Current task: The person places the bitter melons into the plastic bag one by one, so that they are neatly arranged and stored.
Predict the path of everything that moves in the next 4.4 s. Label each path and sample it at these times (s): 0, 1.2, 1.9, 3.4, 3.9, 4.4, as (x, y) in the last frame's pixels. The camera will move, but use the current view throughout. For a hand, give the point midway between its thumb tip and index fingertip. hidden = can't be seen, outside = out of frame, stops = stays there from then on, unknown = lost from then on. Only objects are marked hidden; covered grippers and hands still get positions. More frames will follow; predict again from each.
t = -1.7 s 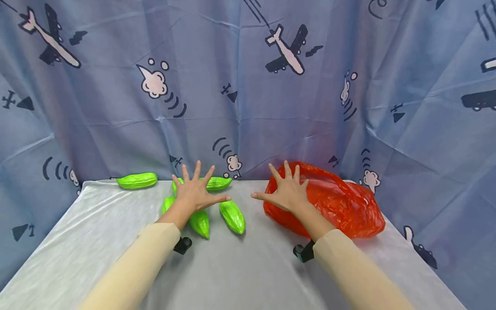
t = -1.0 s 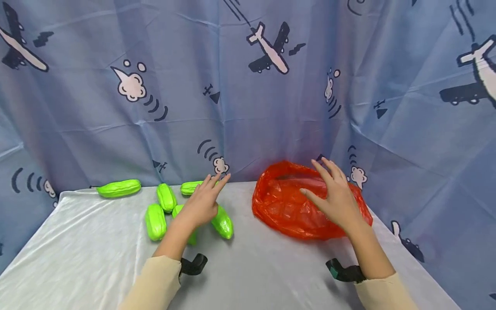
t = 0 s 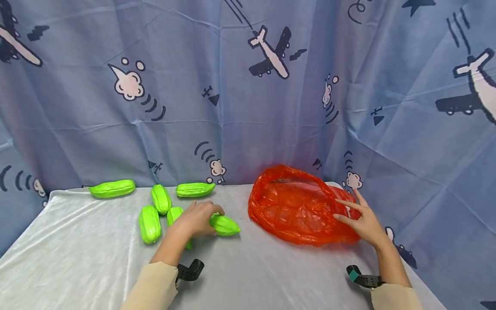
green bitter melon: (223, 225) (244, 193) (257, 188) (266, 194) (268, 202) (266, 207)
left hand: (228, 225) (255, 189) (271, 180) (279, 187) (279, 194) (278, 198)

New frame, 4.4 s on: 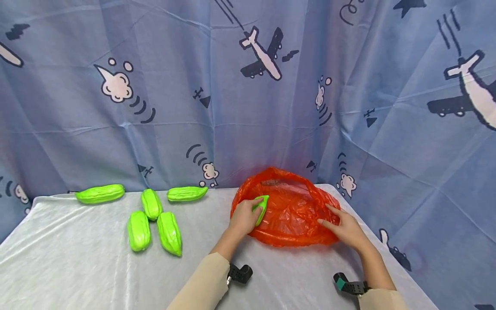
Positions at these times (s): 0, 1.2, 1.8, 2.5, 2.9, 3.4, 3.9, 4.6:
green bitter melon: (170, 233) (170, 233) (170, 238) (177, 228) (186, 233) (187, 233) (186, 227) (213, 220)
left hand: (271, 201) (221, 207) (179, 233) (196, 225) (202, 215) (202, 218) (200, 212) (230, 214)

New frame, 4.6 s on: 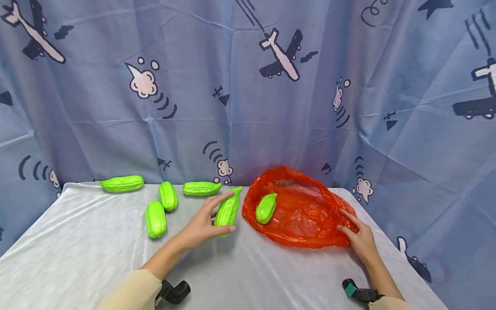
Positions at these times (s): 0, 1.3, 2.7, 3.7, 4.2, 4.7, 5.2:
green bitter melon: (227, 213) (276, 193) (289, 211) (286, 213) stops
left hand: (244, 209) (293, 183) (301, 211) (298, 214) (297, 211) (294, 201) (272, 189)

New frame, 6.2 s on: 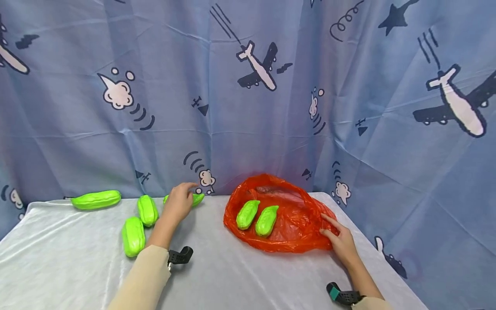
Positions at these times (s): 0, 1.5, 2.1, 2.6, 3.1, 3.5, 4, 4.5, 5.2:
green bitter melon: (184, 201) (193, 206) (196, 212) (205, 203) (218, 197) (228, 195) (249, 203) (270, 211) (286, 222)
left hand: (202, 188) (206, 201) (210, 205) (218, 195) (230, 191) (240, 191) (261, 198) (284, 202) (300, 217)

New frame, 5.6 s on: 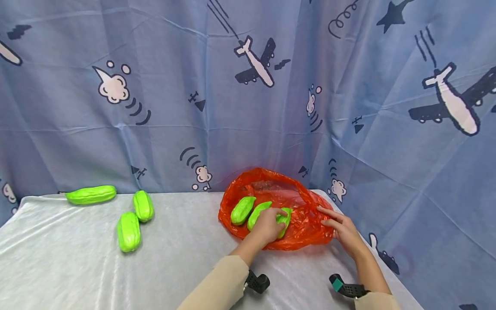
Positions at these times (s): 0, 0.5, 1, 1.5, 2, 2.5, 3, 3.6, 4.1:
left hand: (296, 219) (297, 219) (291, 210) (263, 203) (230, 206) (189, 206) (155, 202) (152, 215) (147, 213)

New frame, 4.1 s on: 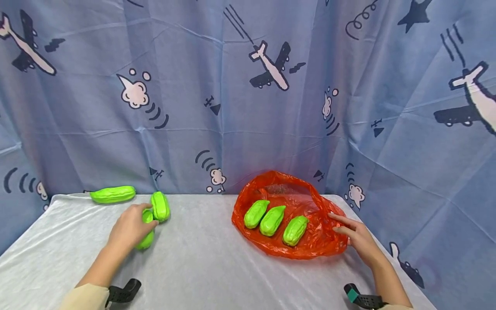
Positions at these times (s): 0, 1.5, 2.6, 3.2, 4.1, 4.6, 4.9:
green bitter melon: (146, 231) (200, 204) (252, 198) (266, 208) stops
left hand: (164, 214) (217, 193) (267, 189) (281, 198) (278, 196) (242, 187) (215, 179)

